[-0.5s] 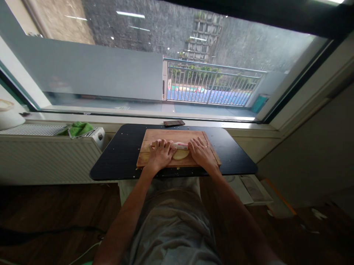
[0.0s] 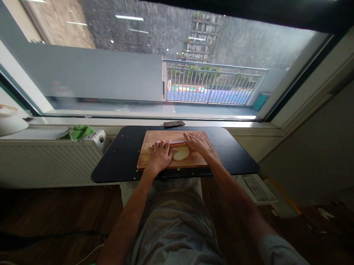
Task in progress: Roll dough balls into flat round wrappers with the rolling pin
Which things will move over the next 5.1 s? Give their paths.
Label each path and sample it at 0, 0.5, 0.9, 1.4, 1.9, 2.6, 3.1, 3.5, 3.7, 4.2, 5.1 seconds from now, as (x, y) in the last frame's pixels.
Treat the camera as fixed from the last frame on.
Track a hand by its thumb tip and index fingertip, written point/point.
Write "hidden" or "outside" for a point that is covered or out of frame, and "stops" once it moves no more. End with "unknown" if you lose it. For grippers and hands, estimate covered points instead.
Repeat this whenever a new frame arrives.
wooden rolling pin with red label: (176, 144) (177, 146) (178, 146) (176, 143) (178, 147) (179, 150) (178, 148) (177, 153) stops
right hand: (187, 140)/(183, 135) (189, 147)/(189, 147) (188, 148)/(189, 147) (187, 139)/(184, 136) (189, 150)/(189, 147) (187, 160)/(190, 149) (187, 150)/(188, 149) (183, 168)/(187, 153) (184, 163)/(187, 151) (189, 159)/(188, 150) (189, 159)/(187, 151)

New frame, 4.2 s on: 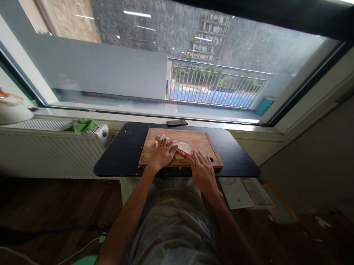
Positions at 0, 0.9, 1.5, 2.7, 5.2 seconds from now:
wooden rolling pin with red label: (180, 151) (179, 152) (179, 148) (178, 140) (178, 143)
left hand: (175, 147)/(176, 142) (175, 146)/(175, 142) (174, 146)/(174, 142) (169, 134)/(170, 126) (169, 137)/(168, 134)
right hand: (191, 159)/(190, 149) (191, 158)/(189, 151) (194, 146)/(194, 140) unknown

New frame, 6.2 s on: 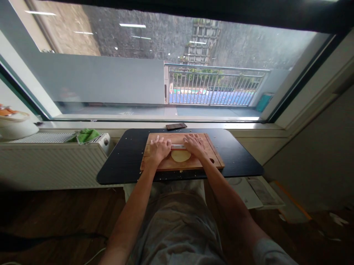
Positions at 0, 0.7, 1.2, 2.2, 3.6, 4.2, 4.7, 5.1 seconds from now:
left hand: (170, 140)/(168, 142) (169, 144)/(167, 138) (168, 142)/(168, 137) (172, 139)/(169, 139) (174, 141)/(172, 144) (172, 150)/(172, 147) (174, 146)/(173, 143) (173, 146)/(171, 142)
right hand: (186, 138)/(184, 136) (185, 141)/(185, 144) (185, 142)/(184, 142) (189, 143)/(187, 144) (193, 140)/(191, 140) (194, 147)/(192, 149) (193, 144)/(190, 141) (193, 144)/(190, 141)

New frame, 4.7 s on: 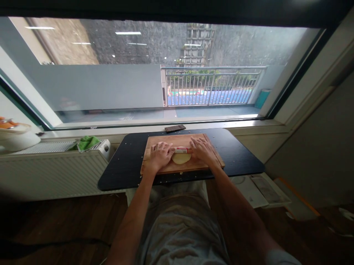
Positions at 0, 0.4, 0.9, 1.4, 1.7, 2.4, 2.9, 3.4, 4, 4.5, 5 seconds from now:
wooden rolling pin with red label: (178, 150) (178, 151) (178, 153) (178, 146) (178, 151) (178, 149) (178, 152) (178, 154) (177, 146) (178, 157) (178, 151)
left hand: (173, 148)/(172, 146) (172, 149)/(171, 144) (172, 154)/(171, 147) (171, 145)/(170, 143) (171, 152)/(170, 146) (173, 150)/(171, 147) (173, 154)/(171, 151) (173, 155)/(170, 152) (173, 148)/(170, 145) (173, 160)/(170, 156) (173, 153)/(171, 148)
right hand: (192, 146)/(189, 143) (192, 145)/(189, 143) (193, 151)/(189, 147) (190, 142)/(188, 141) (192, 147)/(191, 147) (185, 150)/(183, 145) (186, 153)/(186, 149) (187, 155)/(186, 149) (186, 146)/(185, 143) (187, 159)/(187, 153) (186, 152)/(185, 146)

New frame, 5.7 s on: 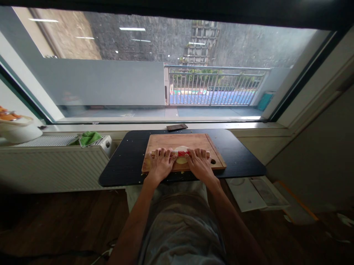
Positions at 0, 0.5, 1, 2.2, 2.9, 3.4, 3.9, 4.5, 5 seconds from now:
wooden rolling pin with red label: (180, 154) (180, 154) (179, 145) (181, 144) (182, 154) (181, 147) (182, 147) (182, 154) (182, 148)
left hand: (175, 156)/(172, 152) (176, 156)/(173, 151) (175, 147)/(173, 144) (176, 146)/(172, 144) (174, 158)/(172, 152) (175, 150)/(172, 146) (176, 151)/(173, 146) (177, 157)/(174, 152) (177, 151)/(175, 146)
right hand: (187, 155)/(187, 151) (186, 155)/(187, 150) (186, 146)/(186, 142) (190, 146)/(188, 144) (196, 156)/(193, 152) (195, 151)/(193, 145) (193, 147)/(193, 146) (198, 153)/(196, 152) (197, 149)/(194, 147)

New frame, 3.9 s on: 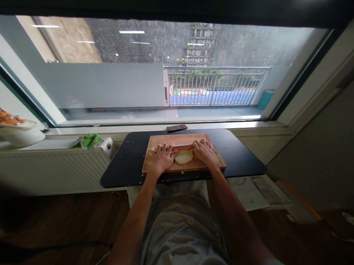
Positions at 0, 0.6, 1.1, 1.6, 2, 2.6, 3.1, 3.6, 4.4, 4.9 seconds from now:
wooden rolling pin with red label: (181, 148) (182, 155) (182, 149) (181, 148) (181, 155) (181, 147) (180, 139) stops
left hand: (175, 152)/(173, 147) (177, 158)/(174, 153) (177, 152)/(175, 147) (176, 152)/(172, 147) (175, 159)/(171, 153) (177, 151)/(173, 145) (176, 141)/(172, 138) stops
right hand: (193, 148)/(193, 146) (198, 154)/(196, 153) (196, 150)/(193, 148) (194, 150)/(193, 147) (198, 157)/(195, 153) (194, 150)/(191, 146) (188, 135)/(187, 133) (180, 151)/(178, 146) (180, 151)/(178, 148) (183, 155)/(185, 157)

